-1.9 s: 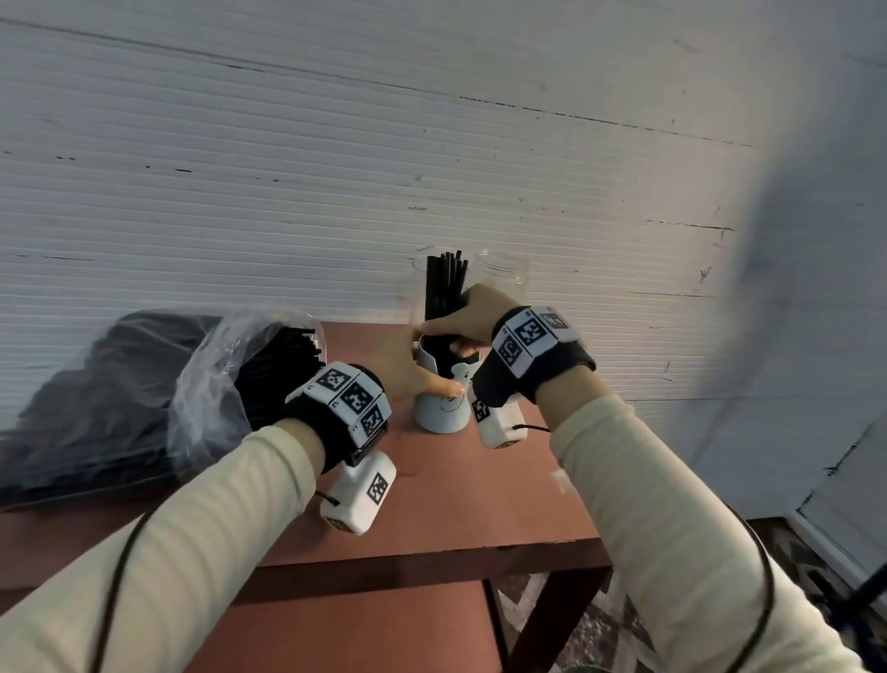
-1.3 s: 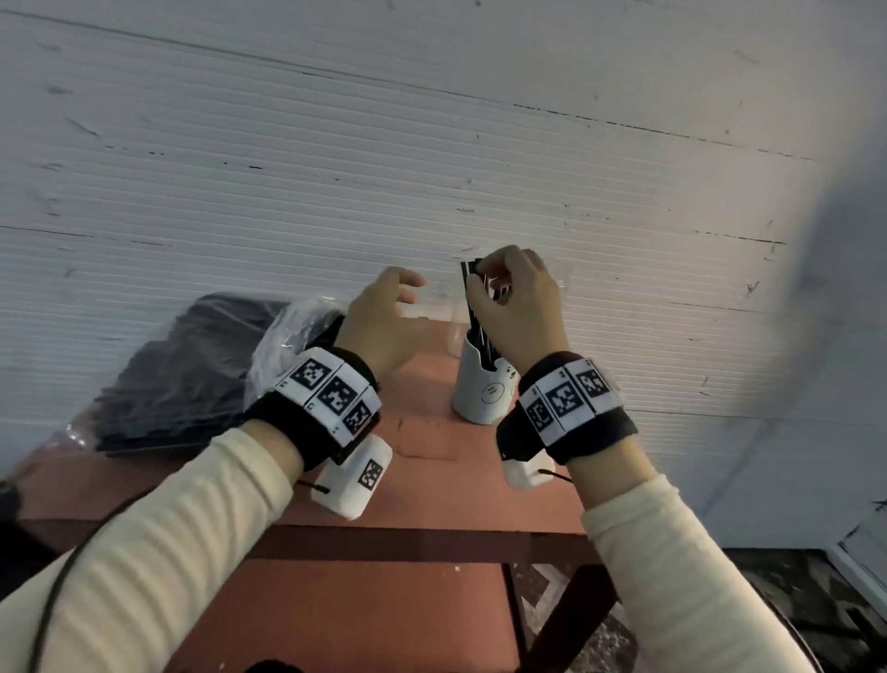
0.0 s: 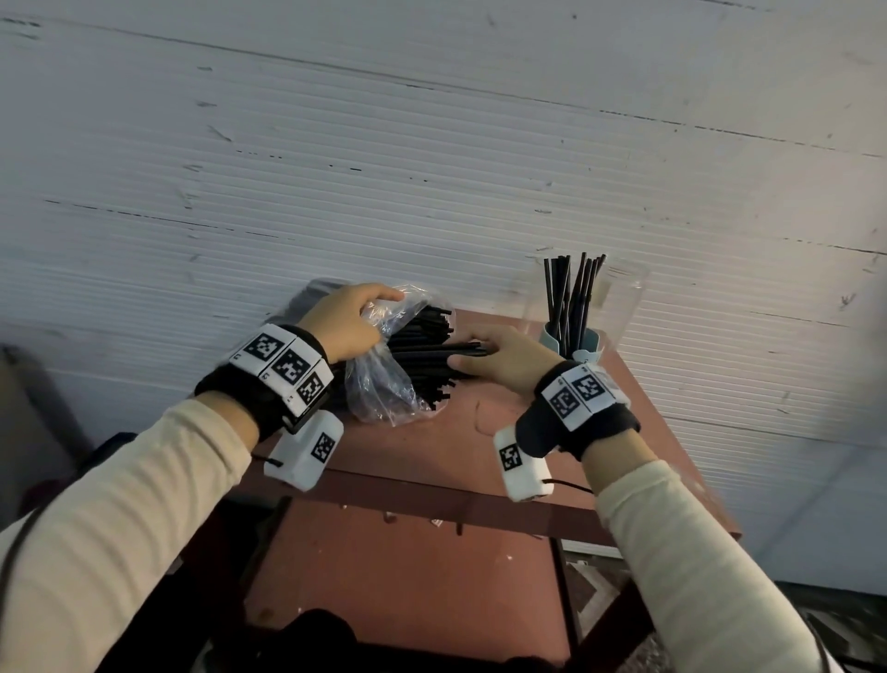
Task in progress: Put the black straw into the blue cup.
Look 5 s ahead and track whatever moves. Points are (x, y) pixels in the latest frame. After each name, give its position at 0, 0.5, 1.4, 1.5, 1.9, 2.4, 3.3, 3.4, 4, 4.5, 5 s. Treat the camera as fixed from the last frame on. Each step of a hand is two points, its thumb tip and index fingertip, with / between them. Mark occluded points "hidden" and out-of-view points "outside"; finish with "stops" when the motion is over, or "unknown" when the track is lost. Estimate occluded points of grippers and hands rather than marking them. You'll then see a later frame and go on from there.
clear plastic bag of black straws: (367, 358) (372, 358) (359, 339) stops
bundle of black straws: (427, 354) (431, 353) (584, 283) (604, 261) (567, 363) (564, 365) (596, 349) (624, 305) (606, 295) (585, 314) (585, 314)
left hand: (368, 331)/(404, 290) (375, 333)/(404, 292) (573, 311)/(558, 306) (597, 303)/(585, 299) (616, 364)/(599, 346) (598, 390)/(589, 384) (638, 393)/(617, 380) (641, 361)/(593, 303) (594, 379)/(575, 336) (593, 379)/(563, 327) (613, 376)/(566, 325)
right hand: (441, 362)/(435, 351) (457, 347)/(450, 346) (608, 252)/(610, 229) (627, 229)/(637, 197) (582, 287)/(567, 273) (575, 299)/(575, 290) (567, 332)/(578, 332) (608, 281)/(619, 288) (590, 268)/(616, 276) (583, 256)/(605, 212) (594, 267)/(590, 247)

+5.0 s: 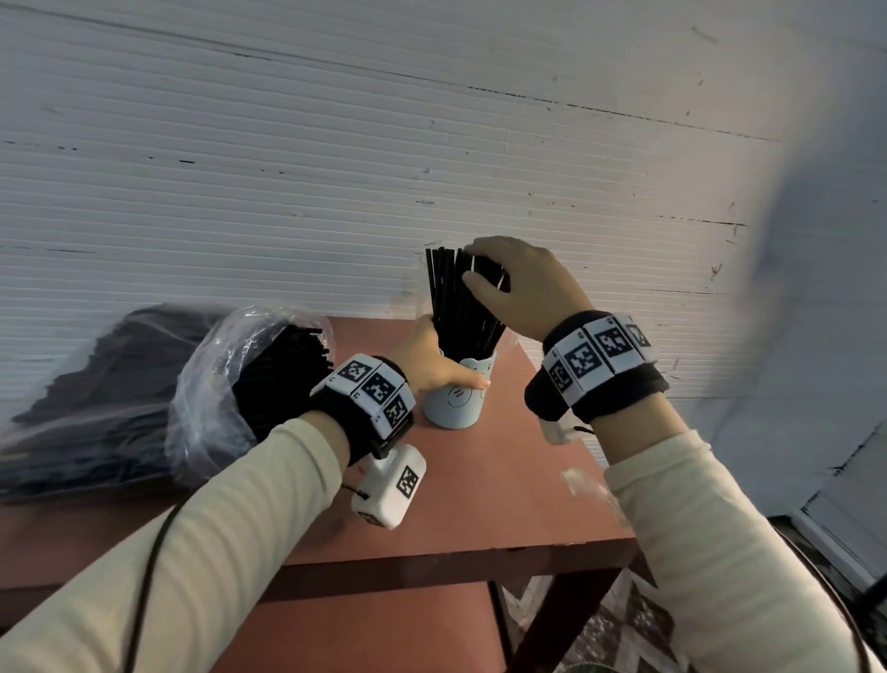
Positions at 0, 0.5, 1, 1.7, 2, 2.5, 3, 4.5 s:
clear plastic bag of black straws: (169, 400) (169, 400) (201, 410) (183, 401) (176, 397) (172, 388) (178, 392) (209, 366)
bundle of black straws: hidden hidden hidden hidden (228, 360) (226, 359) (233, 359) (299, 353)
left hand: (503, 387)/(456, 330) (315, 301)/(321, 276) (200, 373)/(247, 326) (192, 344)/(212, 330) (176, 350)/(219, 312) (167, 342)/(204, 296) (177, 347)/(219, 302) (298, 386)/(314, 334)
right hand: (469, 267)/(465, 243) (375, 312)/(367, 302) (289, 419)/(274, 405) (247, 346)/(235, 343) (210, 364)/(232, 361) (224, 374)/(203, 354) (214, 374)/(220, 343) (321, 376)/(291, 366)

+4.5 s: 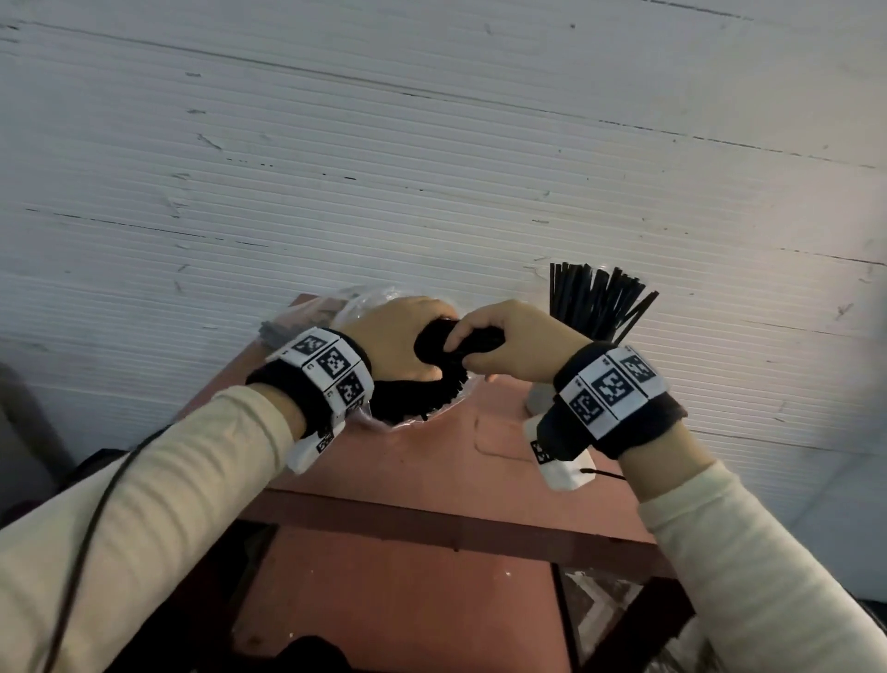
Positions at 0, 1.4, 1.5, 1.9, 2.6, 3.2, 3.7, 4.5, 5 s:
bundle of black straws: (446, 340) (495, 359) (502, 369) (511, 352) (653, 254) (632, 281) (593, 307) (581, 329) hidden
left hand: (441, 367)/(455, 327) (537, 353)/(542, 360) (542, 367)/(543, 377) (558, 371)/(536, 385) (599, 375)/(534, 295) (598, 389)/(572, 335) (594, 388)/(573, 328) (601, 388)/(578, 338) (506, 327)/(516, 306)
right hand: (465, 360)/(443, 350) (539, 298)/(532, 271) (528, 300)/(523, 268) (517, 315)/(562, 241) (655, 225)/(657, 235) (623, 252)/(637, 264) (569, 275)/(600, 282) (582, 271)/(566, 256) (564, 273)/(556, 264)

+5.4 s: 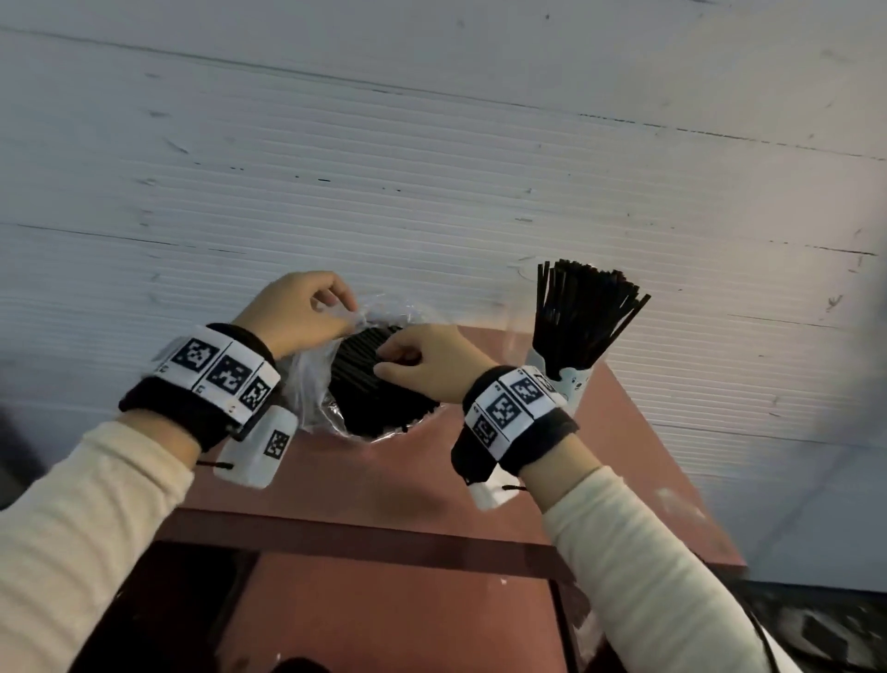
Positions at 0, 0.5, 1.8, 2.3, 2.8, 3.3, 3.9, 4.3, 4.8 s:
clear plastic bag of black straws: (340, 372) (338, 376) (340, 349) stops
bundle of black straws: hidden (353, 353) (447, 356) (429, 326) (423, 327) (442, 340) (511, 308) (514, 371) (512, 379)
left hand: (357, 328)/(357, 312) (332, 341)/(361, 312) (439, 372)/(445, 358) (428, 341)/(429, 343) (426, 341)/(427, 336) (436, 357)/(436, 356) (551, 326)/(542, 307) (557, 384)/(548, 380) (564, 405)/(543, 400)
right hand: (374, 363)/(377, 355) (345, 369)/(337, 343) (467, 385)/(438, 368) (451, 372)/(472, 373) (447, 396)/(446, 399) (493, 347)/(466, 326) (503, 234)/(526, 157) (510, 301)/(503, 291) (512, 316)/(510, 300)

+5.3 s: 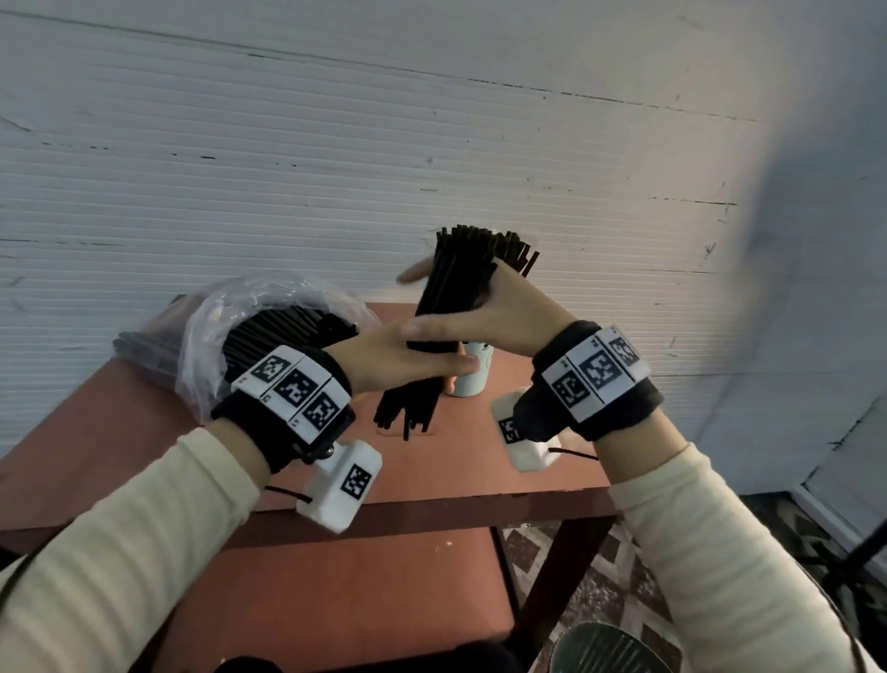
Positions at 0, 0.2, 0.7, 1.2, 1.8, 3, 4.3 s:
bundle of black straws: (438, 326) (458, 325) (529, 219) (510, 233) (500, 246) (495, 248) (485, 257)
left hand: (480, 362)/(464, 373) (502, 360)/(486, 353) (496, 346)/(452, 282) (491, 345)/(465, 292) (487, 348)/(454, 288) (491, 337)/(465, 281) (490, 344)/(474, 292)
right hand: (407, 324)/(411, 292) (430, 298)/(449, 297) (517, 186)/(532, 201) (490, 209)/(512, 214) (475, 221)/(502, 229) (464, 219)/(486, 233) (491, 207)/(528, 151)

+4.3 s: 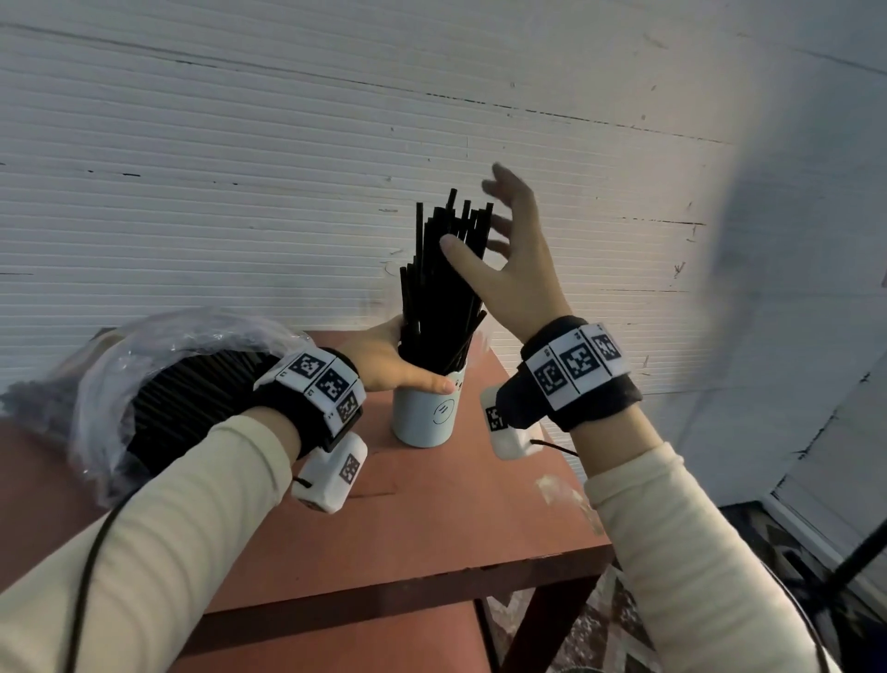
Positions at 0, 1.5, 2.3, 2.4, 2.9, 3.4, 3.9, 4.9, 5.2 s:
clear plastic bag of black straws: (146, 395) (146, 395) (146, 395) (146, 395) (146, 395) (146, 395) (146, 395) (114, 438) (129, 432)
bundle of black straws: (446, 291) (414, 329) (414, 329) (414, 329) (414, 329) (414, 329) hidden hidden hidden
bundle of black straws: hidden hidden hidden hidden hidden hidden hidden (188, 394) (216, 388)
left hand: (455, 386)/(437, 324) (430, 401)/(406, 339) (429, 400)/(404, 338) (430, 401)/(403, 338) (429, 399)/(406, 338) (430, 398)/(402, 340) (202, 325)/(221, 298) (123, 389)/(161, 337) (137, 387)/(166, 334)
right hand: (450, 236)/(491, 174) (392, 270)/(385, 256) (427, 276)/(424, 239) (447, 285)/(459, 242) (450, 280)/(443, 250) (428, 281)/(402, 244) (258, 349)/(252, 350) (201, 409)/(162, 405) (239, 401)/(202, 398)

